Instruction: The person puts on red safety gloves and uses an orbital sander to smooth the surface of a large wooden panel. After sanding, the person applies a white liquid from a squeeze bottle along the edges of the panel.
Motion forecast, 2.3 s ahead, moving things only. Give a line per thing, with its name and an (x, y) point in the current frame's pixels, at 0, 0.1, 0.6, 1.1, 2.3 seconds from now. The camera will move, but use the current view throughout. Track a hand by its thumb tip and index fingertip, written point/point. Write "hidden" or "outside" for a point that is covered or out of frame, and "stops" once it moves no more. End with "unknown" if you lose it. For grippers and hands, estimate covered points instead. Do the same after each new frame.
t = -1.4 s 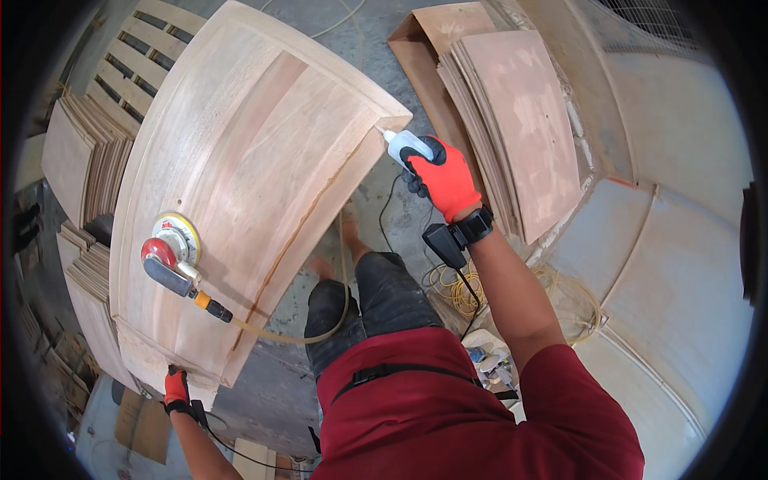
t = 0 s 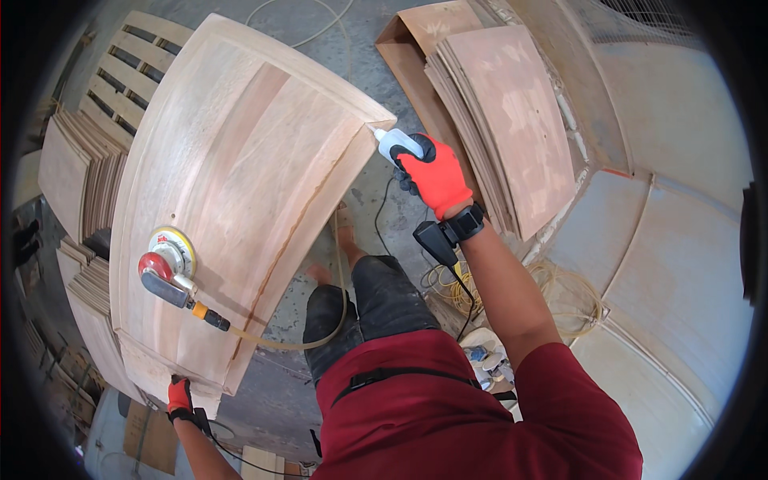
white squeeze bottle: (397, 145) (392, 151) (388, 157) (418, 142) (366, 115)
right hand: (396, 155)/(398, 156) (392, 162)/(394, 162) (388, 168)/(389, 165) (414, 152)/(416, 152) (367, 125)/(370, 123)

